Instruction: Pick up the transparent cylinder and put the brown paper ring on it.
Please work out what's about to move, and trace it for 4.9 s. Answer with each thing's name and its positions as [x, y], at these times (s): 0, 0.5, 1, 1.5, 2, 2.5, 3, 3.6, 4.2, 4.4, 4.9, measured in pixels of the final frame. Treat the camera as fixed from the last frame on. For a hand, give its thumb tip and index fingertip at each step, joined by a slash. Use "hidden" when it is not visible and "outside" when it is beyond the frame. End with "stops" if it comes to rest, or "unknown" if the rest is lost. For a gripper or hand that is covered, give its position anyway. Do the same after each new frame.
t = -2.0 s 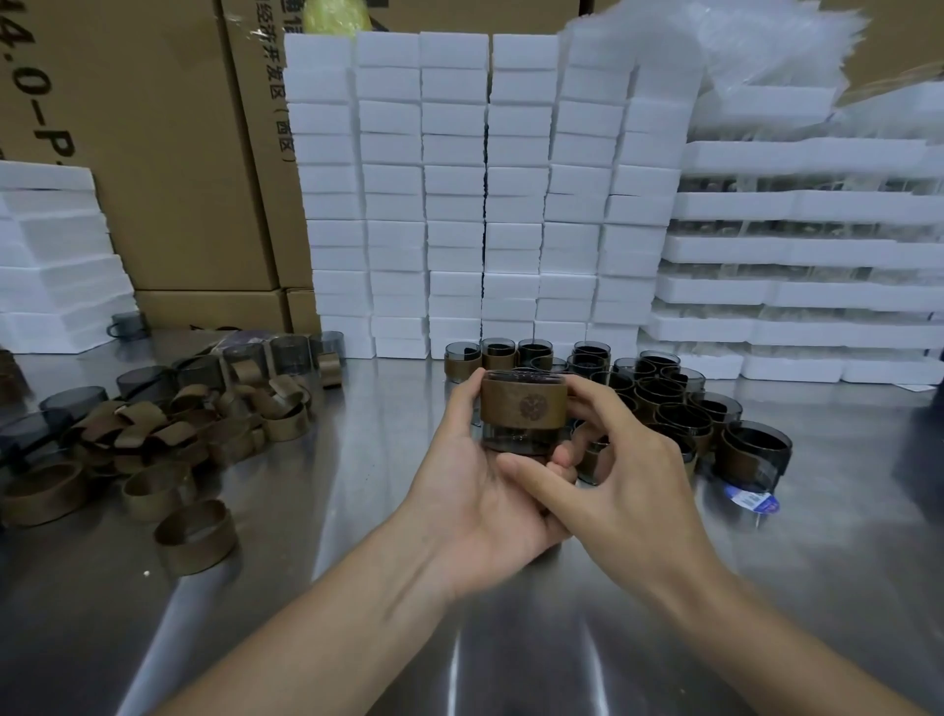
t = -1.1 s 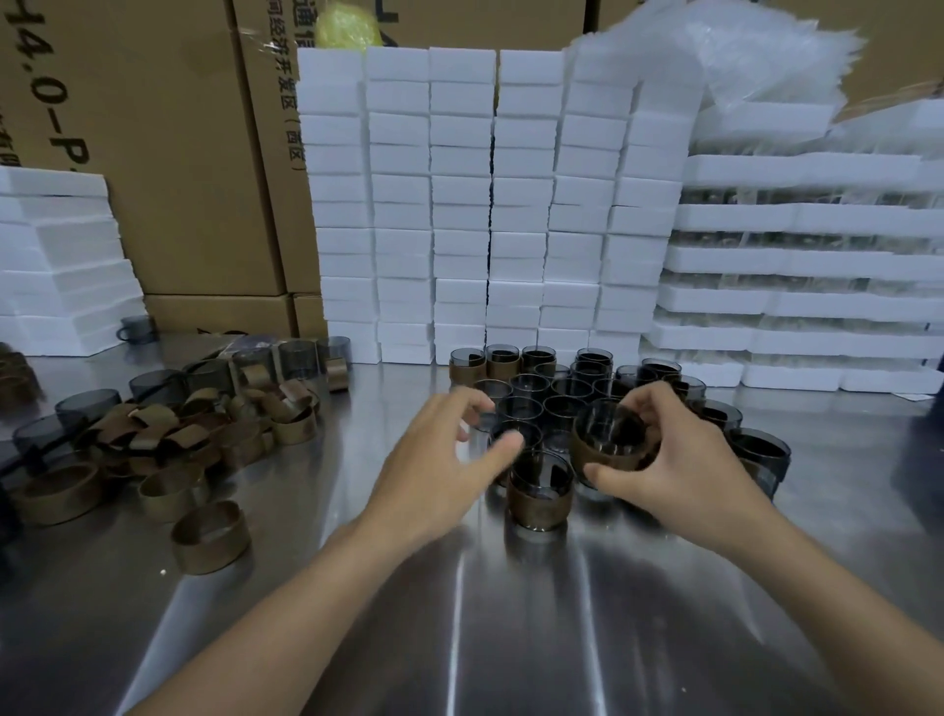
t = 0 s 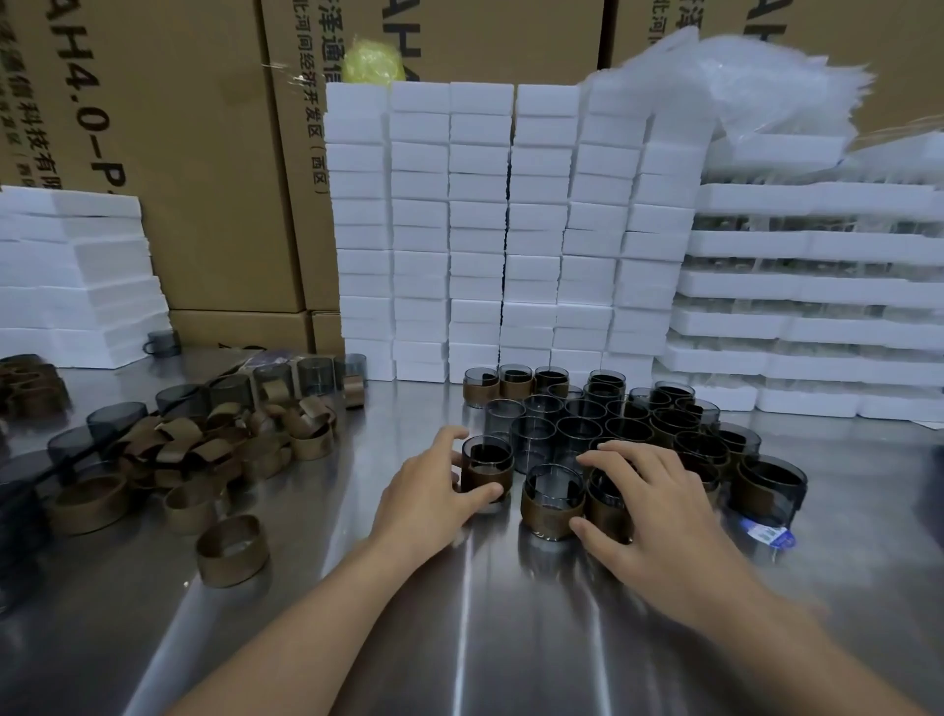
small smoky glass cylinder with brown ring: [487, 466] [510, 473] stops
smoky transparent cylinder: [503, 418] [503, 418] [482, 415] [539, 334] [538, 327] [542, 322] [544, 320] [534, 338] [515, 349] [502, 371] [489, 385]
left hand: [498, 484]/[474, 430] [454, 463]/[474, 409] [486, 423]/[473, 417] [511, 363]/[513, 306] [564, 353]/[527, 294] [564, 357]/[520, 285] [525, 291]/[563, 304] [546, 344]/[546, 297] [468, 323]/[501, 330] [405, 401]/[395, 373] [377, 425]/[385, 406]
right hand: [570, 518]/[574, 453] [558, 533]/[562, 468] [558, 481]/[563, 437] [517, 360]/[544, 298] [549, 295]/[512, 337] [572, 289]/[545, 289] [556, 283]/[510, 304] [560, 305]/[509, 330] [531, 315]/[521, 351] [508, 343]/[510, 337] [496, 357]/[500, 358]

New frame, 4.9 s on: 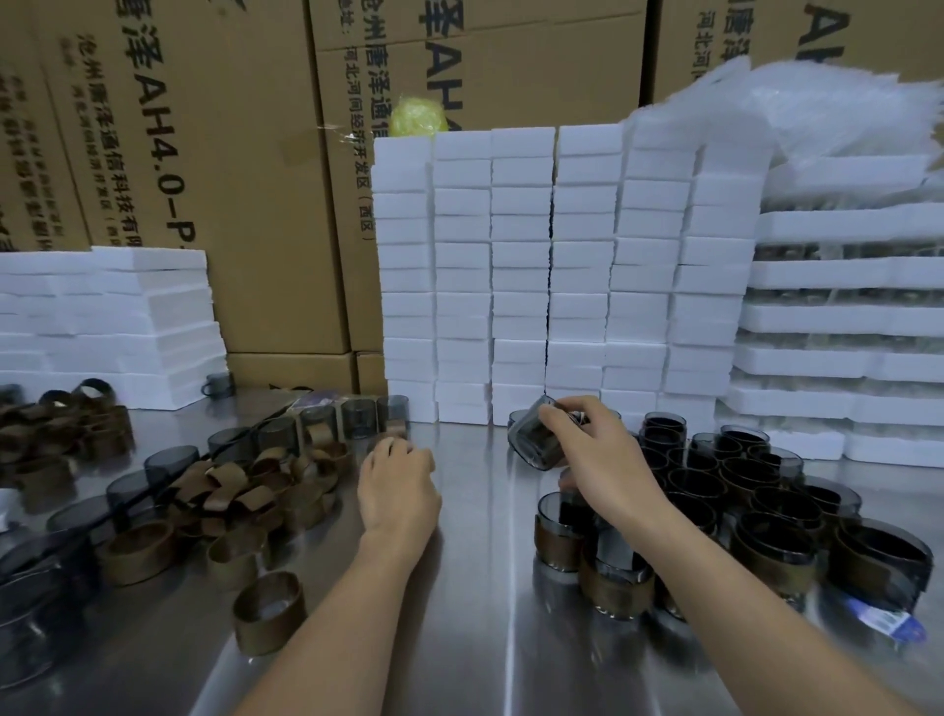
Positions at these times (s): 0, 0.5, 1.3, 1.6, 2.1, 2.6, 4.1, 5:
smoky transparent cylinder: [538, 435] [538, 428] [587, 402] [601, 408] [591, 413] [590, 422] [573, 393] [771, 451]
brown paper ring: hidden [421, 446] [555, 421] [568, 417] [568, 422] [583, 437] [572, 393] [766, 462]
left hand: [419, 472]/[427, 451] [444, 447]/[420, 421] [569, 411]/[552, 404] [553, 396]/[564, 394] [559, 377]/[575, 408] [567, 385]/[573, 412] [520, 353]/[584, 372] [476, 462]/[452, 440]
right hand: [545, 403]/[548, 404] [545, 398]/[552, 414] [549, 442]/[583, 376] [542, 430]/[598, 376] [536, 433]/[579, 387] [546, 433]/[578, 375] [548, 400]/[577, 360] [739, 455]/[789, 472]

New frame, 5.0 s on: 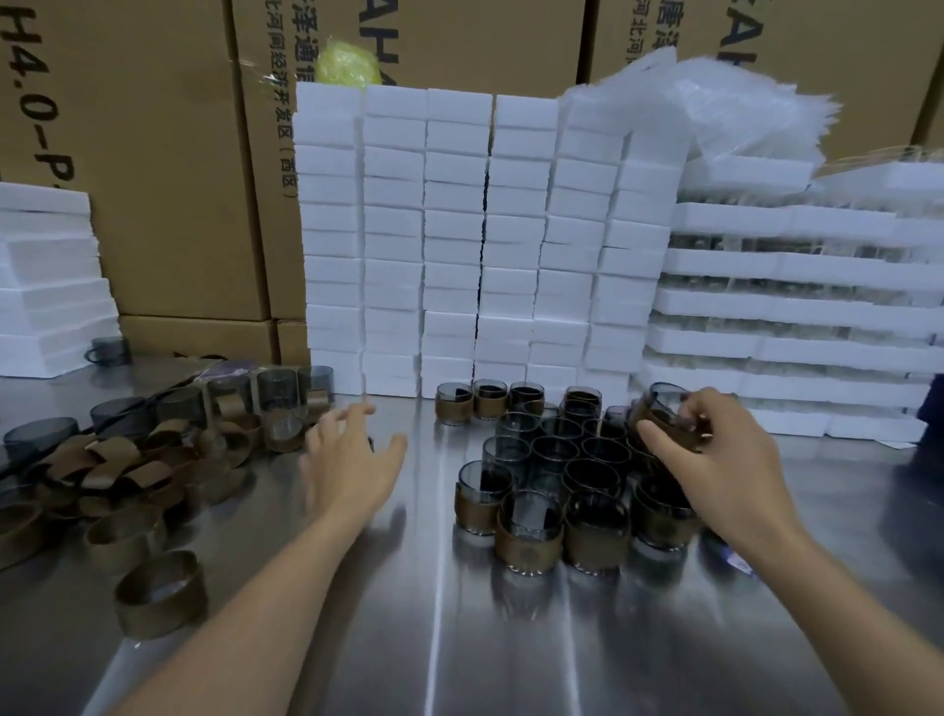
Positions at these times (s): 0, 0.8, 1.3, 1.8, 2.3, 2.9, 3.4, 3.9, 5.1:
smoky transparent cylinder: [668, 419] [704, 445] [712, 456] stops
brown paper ring: [664, 430] [695, 456] [710, 469] stops
brown paper ring: hidden [368, 450] [392, 456] hidden hidden [407, 433] stops
smoky transparent cylinder: [504, 456] [504, 456] [504, 456] [507, 448] [538, 277] [556, 240] [551, 226] [557, 227] [548, 255]
left hand: [400, 433]/[377, 411] [377, 459]/[372, 432] [423, 466]/[390, 414] [452, 412]/[450, 381] [555, 321]/[532, 251] [570, 297]/[551, 210] [566, 286]/[551, 192] [528, 194]/[567, 257] [574, 230]/[579, 261]
right hand: [642, 423]/[682, 438] [664, 441]/[674, 429] [567, 440]/[554, 434] [509, 443]/[506, 444] [547, 312]/[560, 253] [559, 288]/[573, 214] [558, 275]/[569, 202] [554, 281]/[580, 202] [547, 290]/[562, 220]

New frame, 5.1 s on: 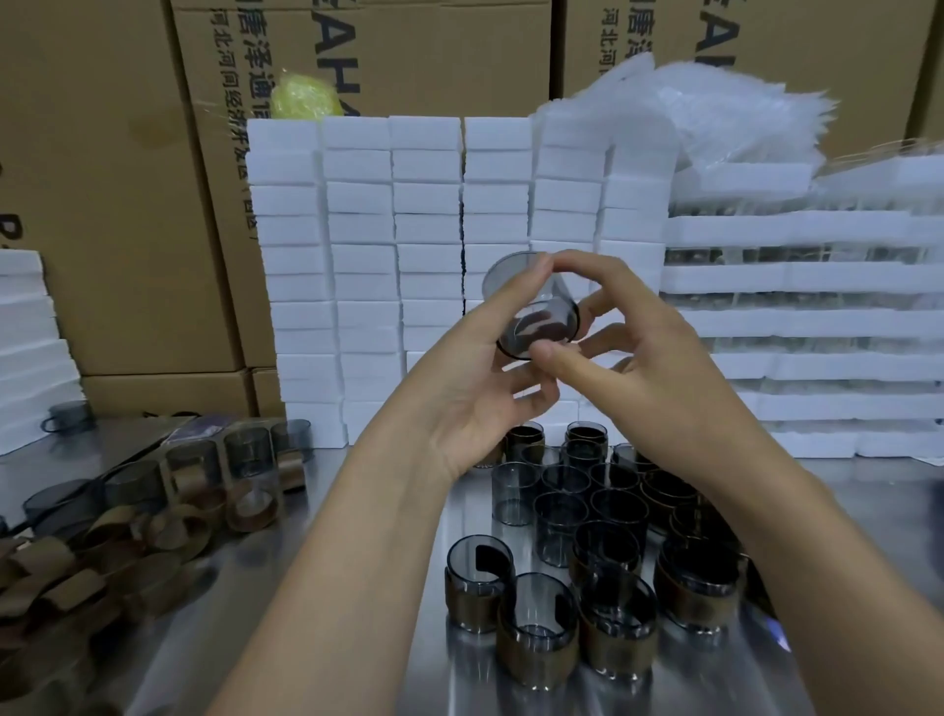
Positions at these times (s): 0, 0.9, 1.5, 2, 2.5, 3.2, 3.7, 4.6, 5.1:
brown paper ring: [371, 541] [371, 541] [376, 542] [487, 608] [582, 636] [618, 643] [624, 638] outside outside
smoky transparent cylinder: [531, 306] [574, 317] [591, 598] [631, 601] [659, 600] [682, 606] [682, 611] [640, 660] [621, 668]
left hand: [560, 270]/[569, 303] [525, 250]/[539, 335] [398, 549]/[389, 525] [517, 584]/[493, 516] [579, 636]/[561, 538] [574, 575]/[579, 538] [577, 573]/[570, 524] [561, 549]/[595, 544] [555, 555]/[609, 545]
right hand: [534, 342]/[544, 259] [555, 328]/[557, 298] [545, 652]/[576, 529] [578, 619]/[638, 532] [613, 629]/[626, 514] [581, 659]/[643, 517] [564, 672]/[642, 528] [556, 696]/[595, 528] [560, 700]/[578, 518]

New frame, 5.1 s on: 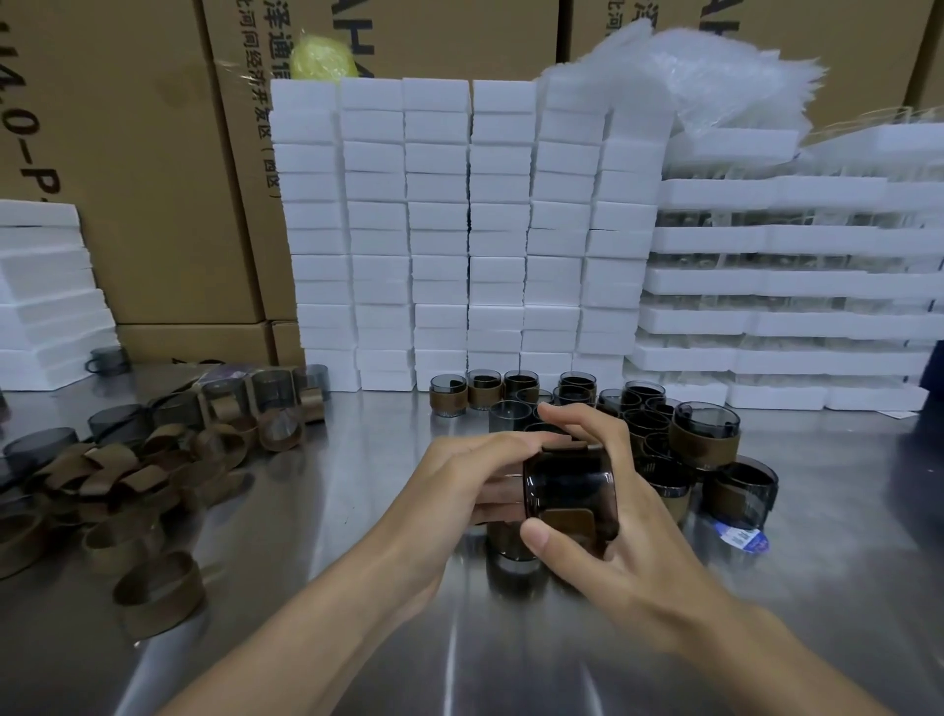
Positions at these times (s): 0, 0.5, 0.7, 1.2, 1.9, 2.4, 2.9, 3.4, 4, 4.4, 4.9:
brown paper ring: [566, 524] [543, 454] [539, 459] [551, 477] [544, 464] [625, 503] [653, 522] [645, 542] stops
smoky transparent cylinder: [569, 495] [549, 444] [541, 454] [550, 471] [543, 466] [630, 490] [659, 509] [649, 526] stops
smoky transparent cylinder: [512, 416] [512, 416] [512, 416] [512, 416] [512, 416] [512, 416] [512, 416] [546, 413] [540, 315] [534, 284] [517, 226]
left hand: [529, 432]/[573, 431] [510, 411]/[579, 433] [498, 408]/[559, 419] [498, 420]/[554, 441] [495, 435]/[573, 464] [491, 452]/[495, 442] [514, 493]/[505, 461] [544, 457]/[549, 422] [538, 359]/[525, 301] [544, 332]/[518, 261] [489, 236]/[541, 269]
right hand: [528, 528]/[549, 407] [530, 507]/[549, 399] [521, 500]/[540, 416] [531, 505]/[548, 460] [525, 520]/[544, 419] [615, 470]/[675, 495] [648, 496]/[707, 503] [609, 521]/[660, 520] [615, 460]/[620, 436] [542, 332]/[540, 264] [523, 290]/[541, 226]

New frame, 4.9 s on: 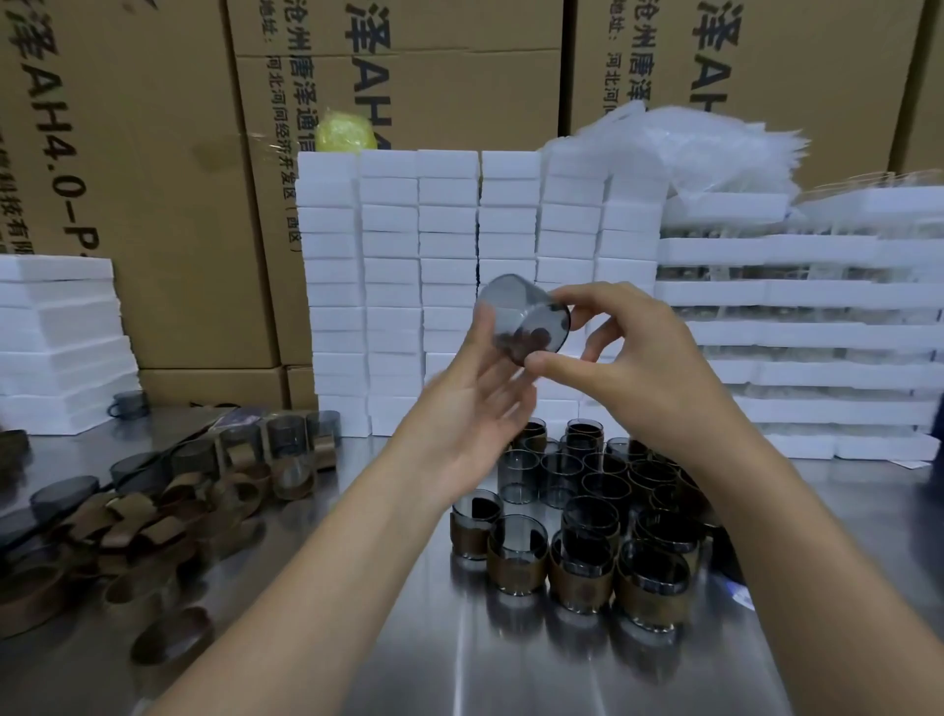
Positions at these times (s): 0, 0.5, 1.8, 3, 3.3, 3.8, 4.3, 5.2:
smoky transparent cylinder: [524, 317] [526, 338] [543, 335] [503, 373] [514, 381] [528, 384] [538, 387] [530, 355]
brown paper ring: hidden hidden hidden hidden hidden hidden [353, 489] [508, 395]
left hand: [497, 308]/[546, 337] [504, 328]/[564, 375] [578, 374]/[543, 285] [491, 318]/[532, 359] [494, 323]/[510, 350] [324, 476]/[304, 437] [353, 469]/[358, 463] [523, 408]/[506, 338]
right hand: [529, 358]/[546, 298] [546, 310]/[569, 340] [565, 283]/[550, 322] [500, 402]/[492, 332] [491, 414]/[497, 351] [525, 379]/[526, 348] [527, 388]/[537, 353] [503, 440]/[506, 334]

